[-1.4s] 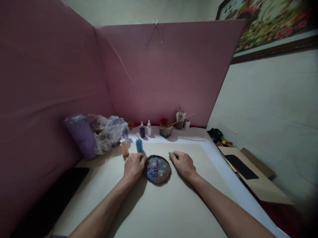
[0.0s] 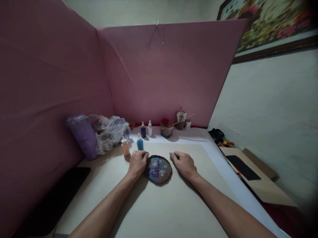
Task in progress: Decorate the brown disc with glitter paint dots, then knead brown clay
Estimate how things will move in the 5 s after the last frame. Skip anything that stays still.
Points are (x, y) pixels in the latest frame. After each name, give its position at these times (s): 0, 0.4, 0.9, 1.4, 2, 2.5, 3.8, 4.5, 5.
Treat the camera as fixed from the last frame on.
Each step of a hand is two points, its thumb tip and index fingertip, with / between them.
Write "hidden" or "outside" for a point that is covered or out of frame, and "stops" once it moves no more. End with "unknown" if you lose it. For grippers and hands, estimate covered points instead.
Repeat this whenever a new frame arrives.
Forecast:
right hand: (171, 154)/(173, 161) (171, 154)/(173, 162) (171, 154)/(173, 162) (171, 154)/(173, 162) (171, 152)/(170, 158) (163, 154)/(161, 156) (159, 155)/(158, 156) (163, 155)/(162, 158) (167, 157)/(170, 164)

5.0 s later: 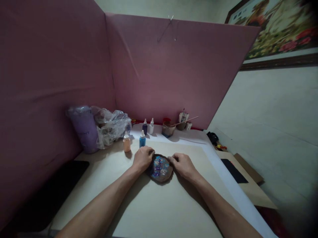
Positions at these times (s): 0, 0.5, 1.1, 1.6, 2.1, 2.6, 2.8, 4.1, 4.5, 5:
right hand: (169, 156)/(171, 164) (169, 159)/(169, 163) (169, 164)/(174, 173) (170, 164)/(174, 169) (169, 180)/(167, 179) (167, 182)/(167, 183) (168, 181)/(167, 180) (156, 181)/(158, 181) (154, 179)/(155, 179) (151, 176)/(153, 176)

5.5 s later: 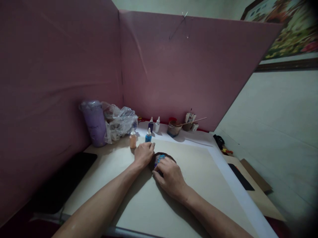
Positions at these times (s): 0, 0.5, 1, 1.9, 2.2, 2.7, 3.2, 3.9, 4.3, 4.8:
right hand: (154, 172)/(156, 173) (176, 169)/(174, 171) (177, 174)/(174, 176) (180, 165)/(180, 168) (175, 165)/(179, 174) (176, 165)/(179, 175) (177, 160)/(179, 167) (179, 170)/(176, 169) (184, 170)/(177, 173) (187, 170)/(178, 173)

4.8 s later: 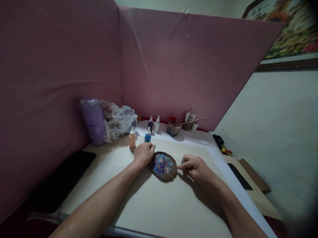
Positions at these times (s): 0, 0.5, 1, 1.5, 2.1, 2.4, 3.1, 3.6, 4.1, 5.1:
right hand: (186, 170)/(178, 172) (187, 170)/(179, 172) (179, 170)/(174, 172) (176, 170)/(174, 173) (176, 173)/(173, 174) (175, 173)/(173, 174) (176, 175)/(171, 177) (175, 173)/(172, 174) (179, 159)/(182, 161) (175, 156)/(176, 162)

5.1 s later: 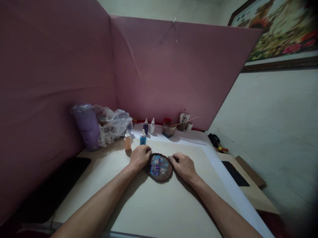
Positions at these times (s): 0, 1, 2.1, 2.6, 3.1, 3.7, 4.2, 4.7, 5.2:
right hand: (170, 156)/(172, 162) (171, 158)/(170, 162) (170, 158)/(169, 161) (171, 157)/(170, 161) (171, 159)/(169, 161) (170, 156)/(169, 161) (171, 157)/(169, 161) (167, 156)/(166, 159) (167, 155)/(166, 158)

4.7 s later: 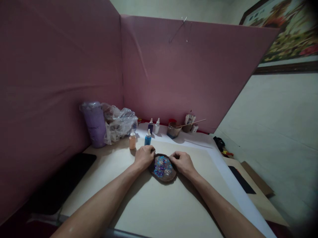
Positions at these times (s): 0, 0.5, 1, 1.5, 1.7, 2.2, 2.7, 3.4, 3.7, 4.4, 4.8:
left hand: (154, 151)/(155, 152) (154, 150)/(155, 152) (157, 153)/(156, 155) (158, 153)/(158, 154) (157, 154)/(159, 155) (158, 154)/(160, 155) (159, 154)/(162, 154) (155, 151)/(154, 154) (152, 151)/(152, 153) (152, 155)/(151, 159) (154, 154)/(152, 158)
right hand: (172, 157)/(170, 160) (171, 156)/(170, 159) (171, 157)/(170, 160) (169, 155)/(167, 156) (168, 155)/(167, 157) (167, 154)/(166, 156) (166, 154)/(164, 155) (169, 154)/(167, 155) stops

